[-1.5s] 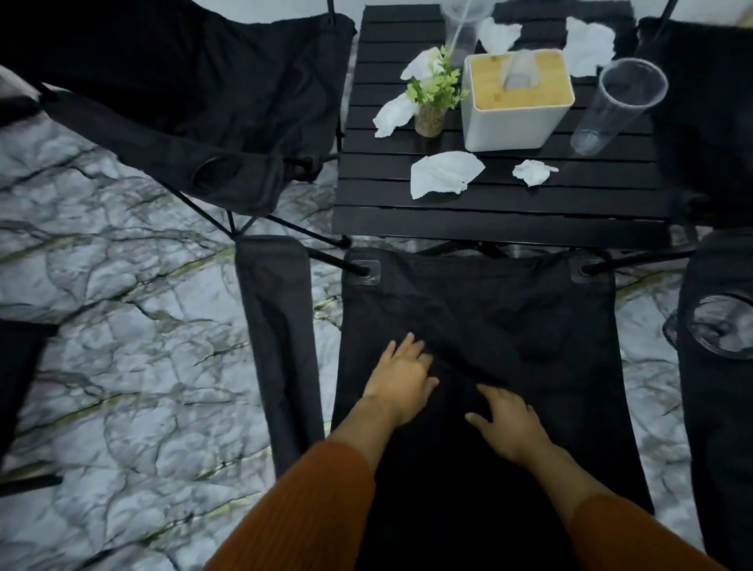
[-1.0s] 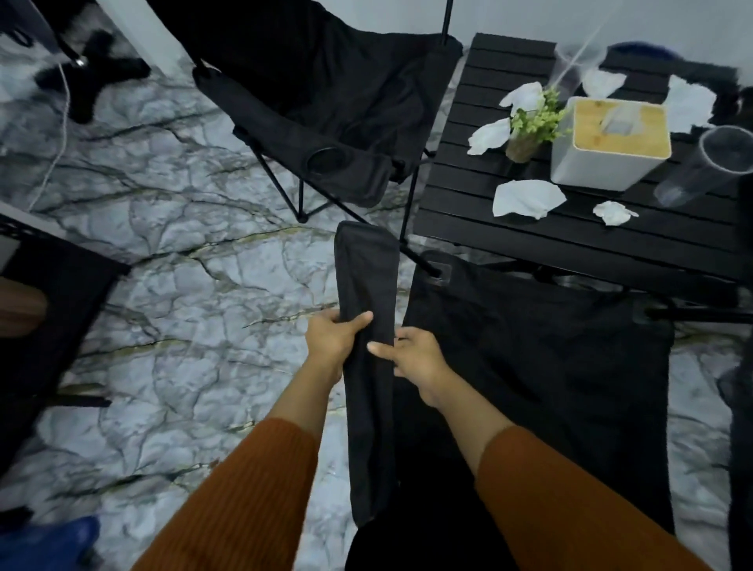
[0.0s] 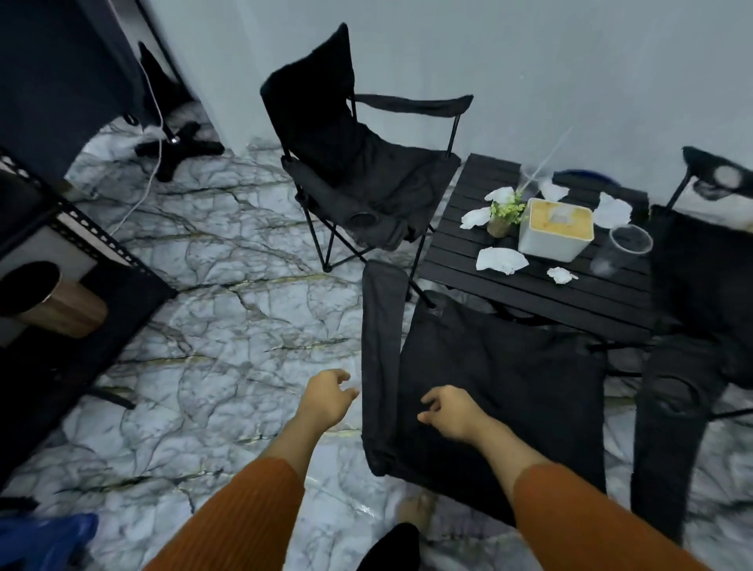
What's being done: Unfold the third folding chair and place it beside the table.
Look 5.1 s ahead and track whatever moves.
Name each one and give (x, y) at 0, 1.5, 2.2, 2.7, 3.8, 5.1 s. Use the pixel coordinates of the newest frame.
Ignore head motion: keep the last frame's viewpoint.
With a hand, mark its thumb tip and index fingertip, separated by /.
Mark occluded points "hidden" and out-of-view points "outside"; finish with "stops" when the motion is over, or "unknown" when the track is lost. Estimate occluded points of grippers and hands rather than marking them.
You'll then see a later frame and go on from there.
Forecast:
left hand: (357, 389)/(345, 376) (137, 145)/(139, 134) (205, 43)/(212, 42) (272, 9)/(283, 13) (364, 5)/outside (350, 52)/(359, 60)
right hand: (418, 418)/(424, 402) (220, 143)/(241, 122) (263, 59)/(286, 54) (295, 26)/(316, 23) (344, 21)/(364, 18) (258, 110)/(271, 114)

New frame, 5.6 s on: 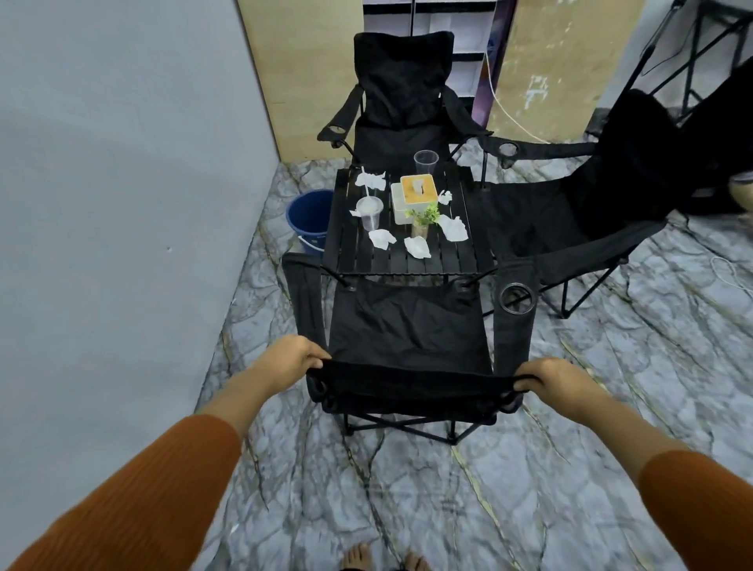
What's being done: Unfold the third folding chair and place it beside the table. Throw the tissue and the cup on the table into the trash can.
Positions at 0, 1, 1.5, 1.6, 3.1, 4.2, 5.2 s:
left hand: (315, 360)/(327, 356) (399, 325)/(389, 298) (394, 350)/(386, 326) (394, 350)/(385, 327) (180, 200)/(164, 193) (188, 109)/(185, 104) (319, 102)/(331, 98)
right hand: (519, 386)/(518, 391) (408, 323)/(420, 300) (413, 349)/(429, 330) (415, 355)/(430, 336) (262, 189)/(269, 163) (248, 121)/(265, 110) (333, 120)/(342, 124)

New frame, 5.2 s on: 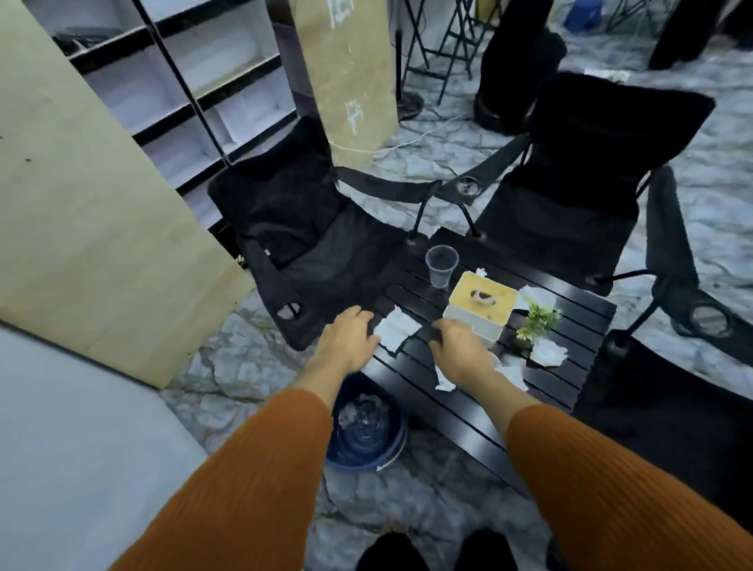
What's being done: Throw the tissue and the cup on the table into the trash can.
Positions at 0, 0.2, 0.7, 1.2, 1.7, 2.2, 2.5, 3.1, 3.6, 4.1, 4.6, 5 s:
clear plastic cup with lid and straw: (481, 371) (481, 371) (481, 371) (481, 371) (481, 371) (481, 371) (481, 371) (481, 369) (402, 382) (336, 422) (383, 431) hidden
flat wrinkled white tissue: (397, 328) (397, 328) (401, 323) (370, 347) (339, 414) (369, 414) (369, 414) (369, 414) hidden hidden hidden hidden
small white tissue: (444, 380) (444, 380) (451, 363) (402, 382) (367, 419) hidden hidden hidden hidden hidden hidden hidden
crumpled white tissue: (512, 376) (512, 376) (512, 376) (512, 376) (512, 376) (512, 376) (512, 376) (501, 378) (443, 381) (371, 418) (392, 418) hidden
left hand: (376, 333)/(368, 309) (386, 347)/(381, 330) (395, 344)/(399, 326) (356, 360)/(360, 364) (334, 431)/(334, 420) (365, 421)/(352, 393) (441, 419)/(410, 383) (505, 384)/(470, 359) (424, 389)/(393, 375) (358, 425)/(325, 420) (376, 432)/(343, 419) (466, 379)/(445, 354)
right hand: (437, 341)/(438, 330) (426, 375)/(427, 367) (434, 382)/(432, 356) (412, 385)/(403, 376) (365, 422)/(363, 406) (398, 421)/(395, 398) (477, 426)/(473, 403) (506, 385)/(503, 380) (451, 388)/(449, 384) (378, 426)/(378, 414) (410, 419)/(407, 401) (523, 380)/(524, 364)

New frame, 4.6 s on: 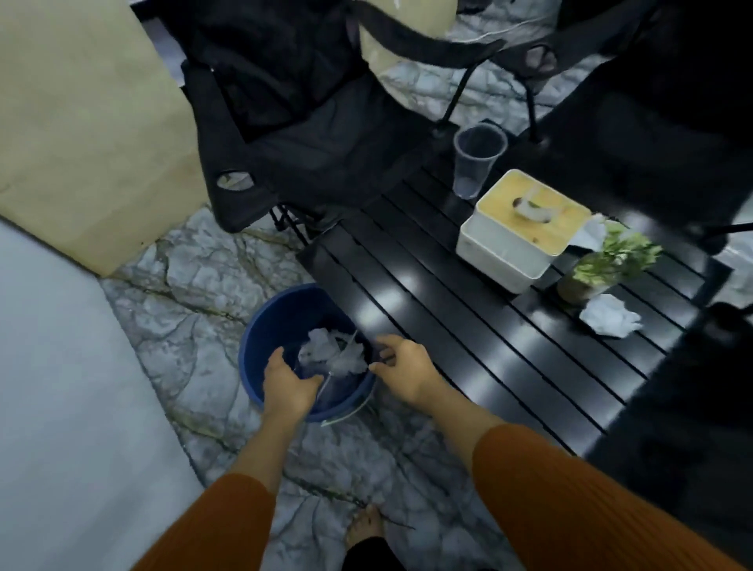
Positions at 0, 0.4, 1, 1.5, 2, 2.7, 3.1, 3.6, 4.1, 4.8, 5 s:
crumpled white tissue: (611, 316) (611, 316) (608, 312) (668, 287) (682, 247) (478, 189) (302, 298) (313, 367) hidden hidden hidden
large white tissue: (592, 232) (592, 232) (592, 232) (627, 238) (654, 195) (414, 192) (262, 314) (286, 364) hidden hidden hidden
left hand: (321, 374)/(280, 346) (478, 319)/(450, 273) (628, 227)/(638, 204) (593, 247)/(612, 233) (631, 205)/(632, 200) (411, 206)/(406, 203) (267, 324)/(261, 324) (284, 362)/(266, 337) (411, 197)/(381, 167) (464, 193)/(439, 150) (472, 191)/(453, 152)
right hand: (373, 366)/(377, 339) (576, 341)/(580, 316) (597, 322)/(607, 300) (664, 290)/(658, 284) (676, 251)/(672, 247) (475, 208)/(474, 202) (305, 308)/(307, 308) (313, 347)/(314, 325) (441, 211)/(445, 185) (552, 182)/(545, 168) (529, 201)/(522, 185)

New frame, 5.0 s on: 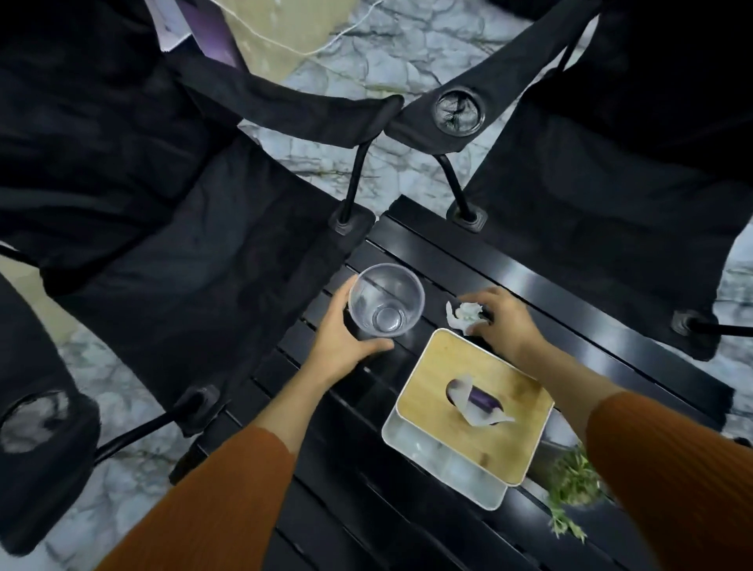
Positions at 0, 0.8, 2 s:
clear open plastic cup: (386, 303) (322, 307) outside
small balled-up white tissue: (466, 316) (450, 303) outside
left hand: (393, 347)/(361, 282) (361, 346)/(318, 291) outside
right hand: (473, 332)/(461, 304) (455, 300)/(451, 290) outside

